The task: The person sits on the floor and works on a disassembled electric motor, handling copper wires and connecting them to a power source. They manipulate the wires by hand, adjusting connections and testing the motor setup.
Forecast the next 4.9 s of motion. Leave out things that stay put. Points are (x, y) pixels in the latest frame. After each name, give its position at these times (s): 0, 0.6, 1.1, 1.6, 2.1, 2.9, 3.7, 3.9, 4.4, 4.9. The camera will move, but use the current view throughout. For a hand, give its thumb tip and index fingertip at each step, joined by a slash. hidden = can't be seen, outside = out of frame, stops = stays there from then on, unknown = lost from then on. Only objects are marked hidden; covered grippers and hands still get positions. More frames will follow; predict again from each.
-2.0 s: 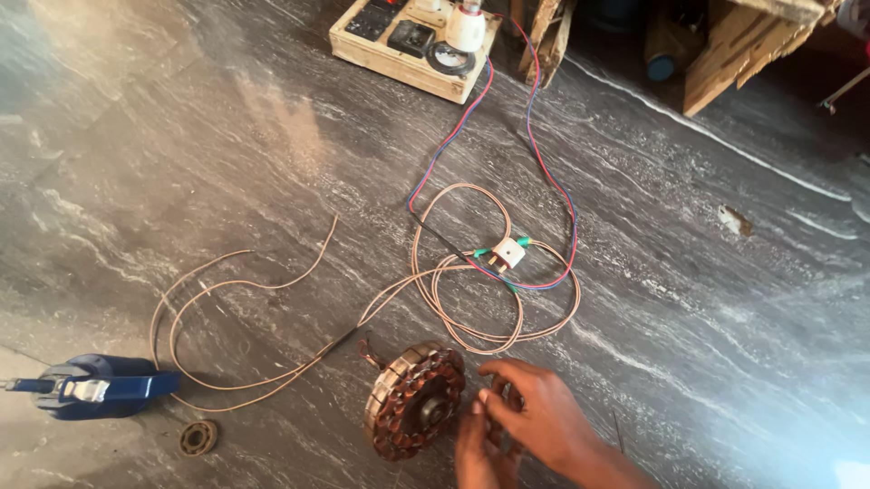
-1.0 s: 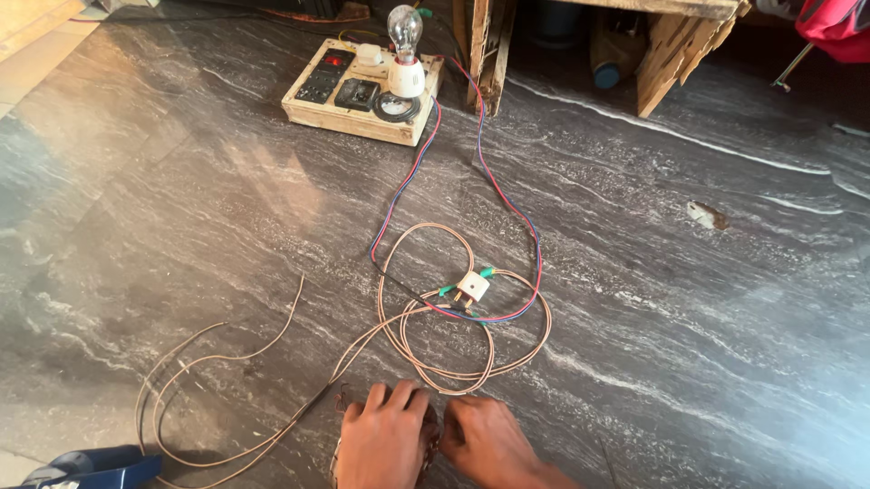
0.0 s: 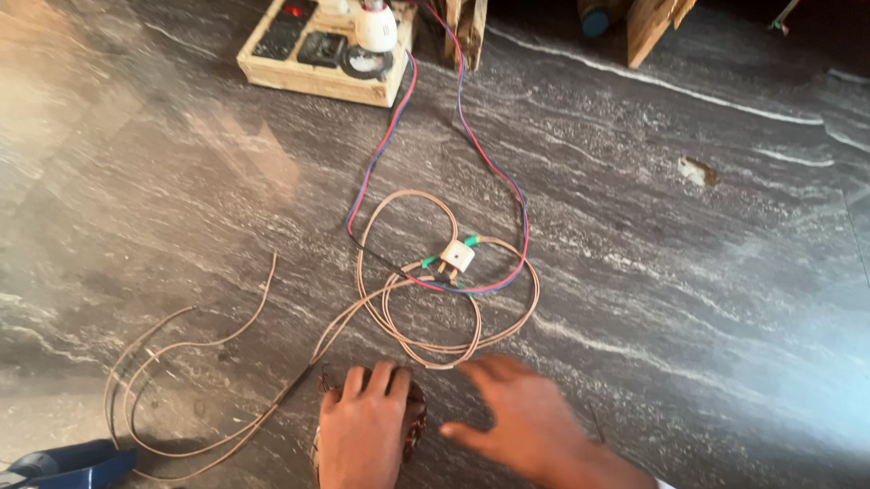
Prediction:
round motor stator with copper windings: (372, 428) (368, 434) (364, 436) (364, 430) (363, 437) (359, 445) (359, 447) (357, 446) (365, 448) (351, 432)
left hand: (421, 408)/(404, 372) (396, 409)/(399, 373) (406, 411)/(397, 376) (408, 414)/(395, 372) (409, 417)/(399, 379) (383, 423)/(385, 401) (403, 431)/(386, 400) (403, 427)/(386, 398) (408, 424)/(390, 397) (391, 408)/(382, 379)
right hand: (444, 428)/(463, 363) (438, 423)/(437, 411) (428, 434)/(447, 426) (482, 442)/(479, 435) (492, 439)/(484, 394) (437, 435)/(435, 425) (521, 443)/(522, 435) (517, 421)/(526, 412) (448, 441)/(458, 437) (481, 447)/(494, 448)

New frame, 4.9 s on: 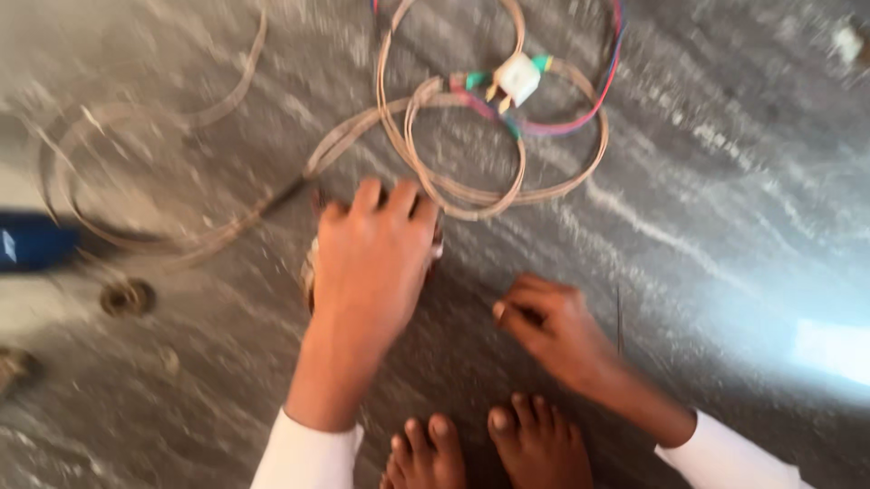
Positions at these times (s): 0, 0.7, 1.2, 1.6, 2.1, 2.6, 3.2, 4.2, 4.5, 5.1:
round motor stator with copper windings: (372, 258) (410, 256) (388, 264) (384, 278) (393, 275) (389, 260) stops
left hand: (429, 247)/(426, 212) (425, 272)/(364, 205) (415, 296)/(371, 234) (424, 302)/(373, 233) (438, 275)/(405, 205) (421, 251)/(407, 188) (395, 289)/(411, 201) (387, 287)/(404, 202) (388, 288)/(402, 204) (369, 285)/(400, 202)
right hand: (503, 312)/(511, 315) (492, 268)/(501, 251) (489, 258)/(491, 251) (477, 271)/(483, 265) (460, 267)/(467, 221) (486, 256)/(487, 251) (499, 288)/(498, 277) (464, 352)/(442, 312) (443, 354)/(432, 296) (432, 367)/(470, 361)

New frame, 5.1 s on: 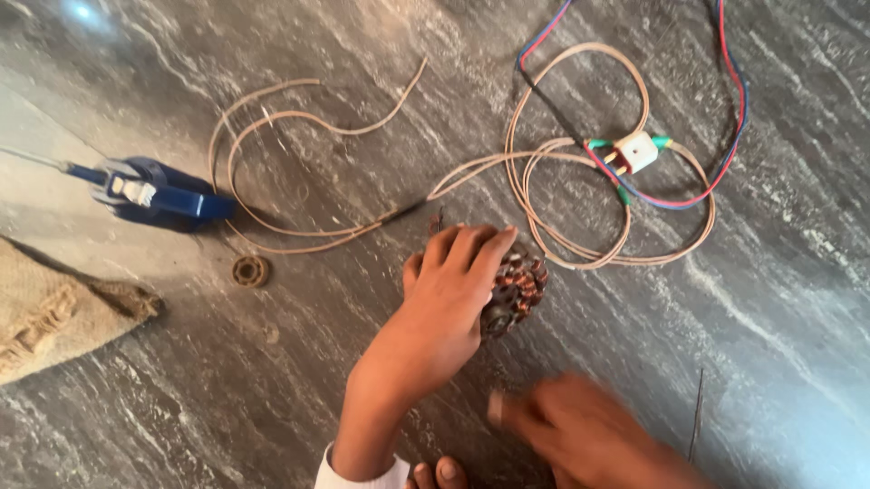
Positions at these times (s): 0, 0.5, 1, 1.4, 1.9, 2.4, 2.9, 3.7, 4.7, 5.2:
round motor stator with copper windings: (495, 288) (491, 296) (490, 298) (489, 304) (549, 268) stops
left hand: (464, 305)/(508, 232) (473, 312)/(513, 238) (472, 311)/(508, 236) (465, 314)/(488, 242) (459, 278)/(443, 192) outside outside outside outside outside
right hand: (500, 400)/(536, 402) (494, 361)/(508, 312) (499, 358)/(515, 320) (533, 326)/(541, 286) (651, 150)/(643, 117) outside outside outside outside outside

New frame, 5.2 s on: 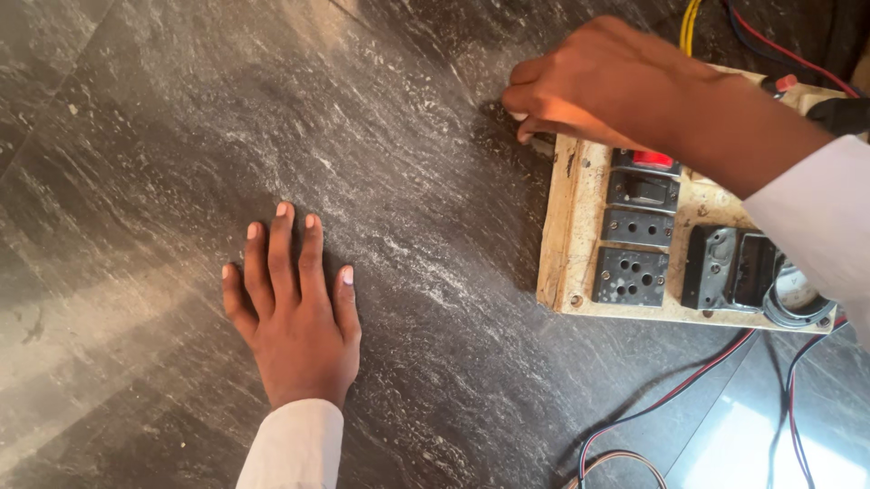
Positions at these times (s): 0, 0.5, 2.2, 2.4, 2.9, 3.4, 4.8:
small thin gray blade: (521, 117) (489, 152) outside outside outside outside outside
left hand: (344, 267)/(311, 218) (321, 284)/(293, 233) outside outside outside outside outside
right hand: (525, 139)/(528, 108) (509, 141)/(528, 117) outside outside outside outside outside

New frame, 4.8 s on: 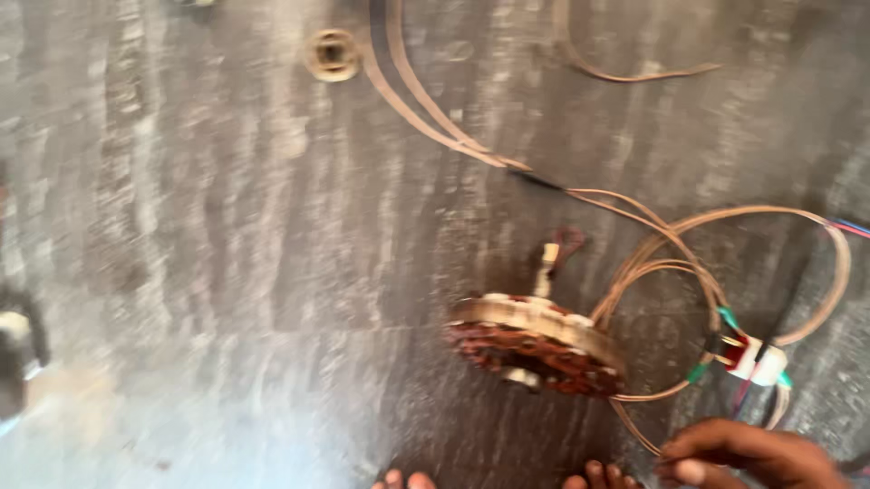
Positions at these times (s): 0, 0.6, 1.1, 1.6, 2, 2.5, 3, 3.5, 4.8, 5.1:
small thin gray blade: (655, 466) (675, 464) (558, 407) (552, 418) (532, 415) (533, 413) (533, 411) (513, 441) (526, 414) (506, 456)
left hand: (475, 455)/(466, 426) (380, 426)/(353, 433) (531, 429)/(531, 444) (525, 424)/(527, 439) (494, 398)/(493, 401) (491, 380)/(490, 382) (490, 394)/(488, 392) (490, 418)/(488, 419) (484, 436)/(482, 435) (484, 437)/(484, 436)
right hand: (659, 457)/(652, 437) (685, 471)/(682, 454) (572, 422)/(574, 402) (560, 448)/(562, 416) (546, 449)/(543, 427) (524, 409)/(517, 404) (540, 432)/(539, 413) (525, 471)/(517, 444) (528, 452)/(531, 434) (516, 481)/(514, 458)

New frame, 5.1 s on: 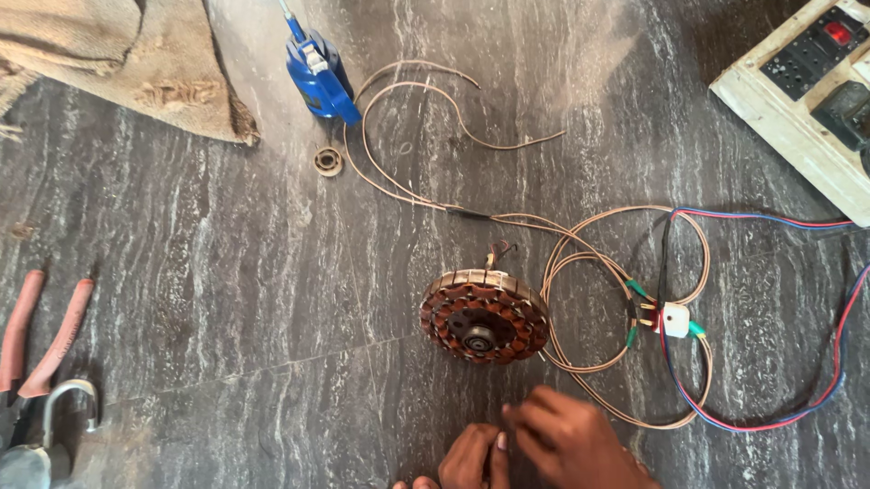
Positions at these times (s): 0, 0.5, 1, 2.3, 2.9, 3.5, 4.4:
small thin gray blade: (507, 410) (515, 369) (516, 384) (555, 394) (544, 394) (525, 367) (517, 375)
left hand: (497, 434)/(496, 433) (498, 434)/(497, 436) (498, 436)/(499, 438) (456, 424)/(519, 447) (505, 424)/(530, 454) (516, 417)/(487, 392) (504, 399)/(500, 381)
right hand: (520, 431)/(513, 410) (529, 432)/(517, 395) (539, 418)/(526, 393) (570, 412)/(564, 396) (557, 407)/(554, 393) (543, 384)/(540, 371) (531, 386)/(526, 374)

